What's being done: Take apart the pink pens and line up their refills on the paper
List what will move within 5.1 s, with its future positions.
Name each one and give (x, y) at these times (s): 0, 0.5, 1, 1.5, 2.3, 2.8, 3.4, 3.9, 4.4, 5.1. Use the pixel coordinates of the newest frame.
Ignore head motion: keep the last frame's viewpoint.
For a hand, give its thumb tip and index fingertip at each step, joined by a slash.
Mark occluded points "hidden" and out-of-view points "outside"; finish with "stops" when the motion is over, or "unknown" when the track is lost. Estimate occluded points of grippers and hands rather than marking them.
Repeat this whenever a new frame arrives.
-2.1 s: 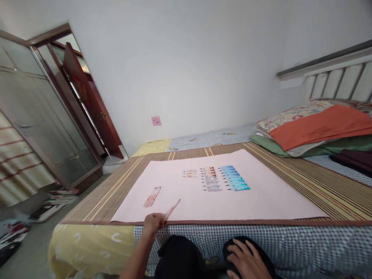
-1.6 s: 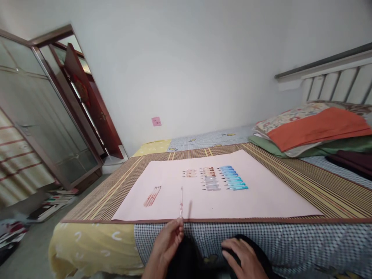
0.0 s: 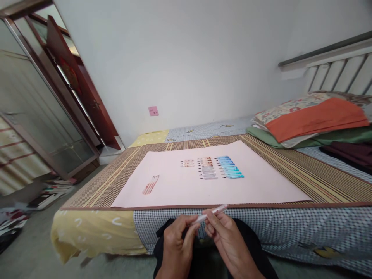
pink pen (barrel): (210, 214) (211, 215) (208, 215) (209, 214) (202, 205) (192, 170) hidden hidden hidden hidden
left hand: (199, 223)/(201, 221) (192, 212)/(196, 229) (191, 209)/(198, 229) (192, 210)/(195, 213) (192, 202)/(191, 205) (188, 166)/(187, 170) (183, 161)/(183, 169) (177, 161)/(178, 169) unknown
right hand: (207, 210)/(203, 215) (204, 213)/(201, 218) (206, 211)/(206, 222) (206, 211)/(205, 219) (213, 195)/(199, 199) (190, 169)/(194, 176) (188, 167)/(191, 171) (189, 167)/(190, 167) (182, 171)/(181, 172) (188, 165)/(187, 167)

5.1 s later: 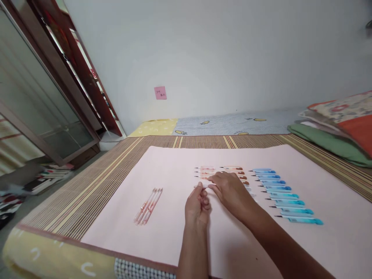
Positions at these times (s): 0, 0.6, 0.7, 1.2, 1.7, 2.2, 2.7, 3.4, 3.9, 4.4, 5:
white pen refill: (206, 188) (214, 179) (206, 182) (210, 175) (206, 178) (206, 178) (206, 178) (204, 183) (203, 185) (206, 182) (205, 182)
left hand: (202, 177)/(202, 188) (202, 179)/(200, 187) (205, 181)/(203, 189) (195, 184)/(194, 191) (193, 185)/(192, 190) (194, 185)/(193, 190) (195, 185)/(193, 190) (193, 185)/(192, 189) stops
right hand: (212, 184)/(209, 186) (223, 182)/(219, 182) (211, 187)/(208, 185) (216, 182)/(213, 181) (215, 183)/(212, 182) (216, 182)/(213, 182) (214, 181)/(212, 181) (211, 182)/(209, 186) (211, 186)/(210, 188) (225, 182)/(222, 185) (216, 182)/(216, 183)

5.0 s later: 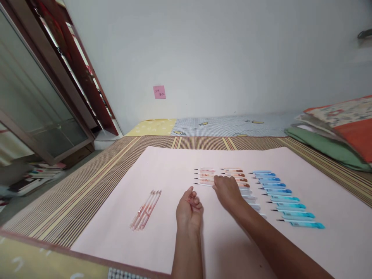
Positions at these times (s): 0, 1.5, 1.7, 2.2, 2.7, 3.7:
pink pen grip section: hidden (195, 200) (211, 177) (205, 187) stops
right hand: (216, 184)/(216, 185) (199, 198)/(193, 199) (213, 182)/(208, 181) (212, 188)/(208, 189) (211, 185)/(209, 188) (209, 184)/(207, 185)

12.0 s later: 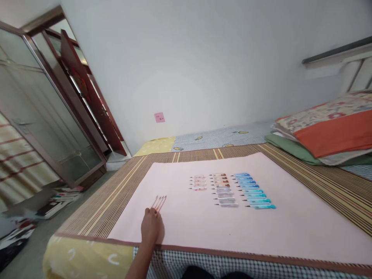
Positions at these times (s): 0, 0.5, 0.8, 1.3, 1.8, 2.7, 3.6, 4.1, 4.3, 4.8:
pink pen (barrel): (160, 207) (165, 212) (180, 227) (200, 250) (223, 267) (228, 273) (230, 270) (229, 271) (230, 271) (232, 266)
left hand: (156, 213)/(157, 215) (162, 215)/(162, 214) (182, 229)/(182, 228) (217, 278)/(216, 269) (200, 264)/(200, 260) (199, 264)/outside (200, 260)/(215, 274) (201, 263)/(213, 273) (204, 271)/(205, 273) (195, 261)/outside

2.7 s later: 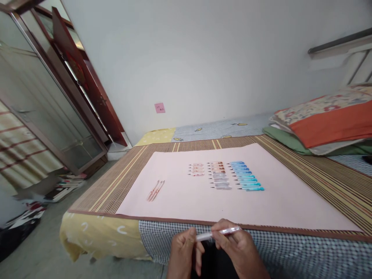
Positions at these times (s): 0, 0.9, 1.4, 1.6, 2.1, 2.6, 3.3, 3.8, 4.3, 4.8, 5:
pink pen (barrel): (218, 233) (220, 232) (219, 232) (220, 232) (221, 228) (223, 224) (204, 264) outside outside outside outside
white pen refill: hidden hidden hidden hidden hidden (200, 210) (205, 218) (229, 243) (225, 255) (235, 265) (239, 261)
pink pen grip section: hidden hidden hidden hidden hidden (194, 218) (196, 225) (217, 244) (199, 248) (206, 260) (206, 252)
left hand: (195, 226)/(204, 244) (196, 224)/(208, 235) (197, 226)/(206, 235) (199, 231)/(200, 235) (192, 224)/(201, 241) (191, 213)/(195, 221) (191, 221)/(195, 233) (208, 241)/(210, 245) (201, 254)/(200, 241) (198, 266)/(198, 250) (196, 256)/(198, 250)
right hand: (212, 229)/(212, 237) (216, 229)/(215, 232) (215, 231)/(216, 233) (215, 231)/(216, 234) (221, 223)/(218, 222) (221, 223)/(218, 220) (202, 254)/(203, 238) (226, 241)/(226, 249) (232, 255)/(226, 261) (252, 269)/outside (252, 266)/(249, 276)

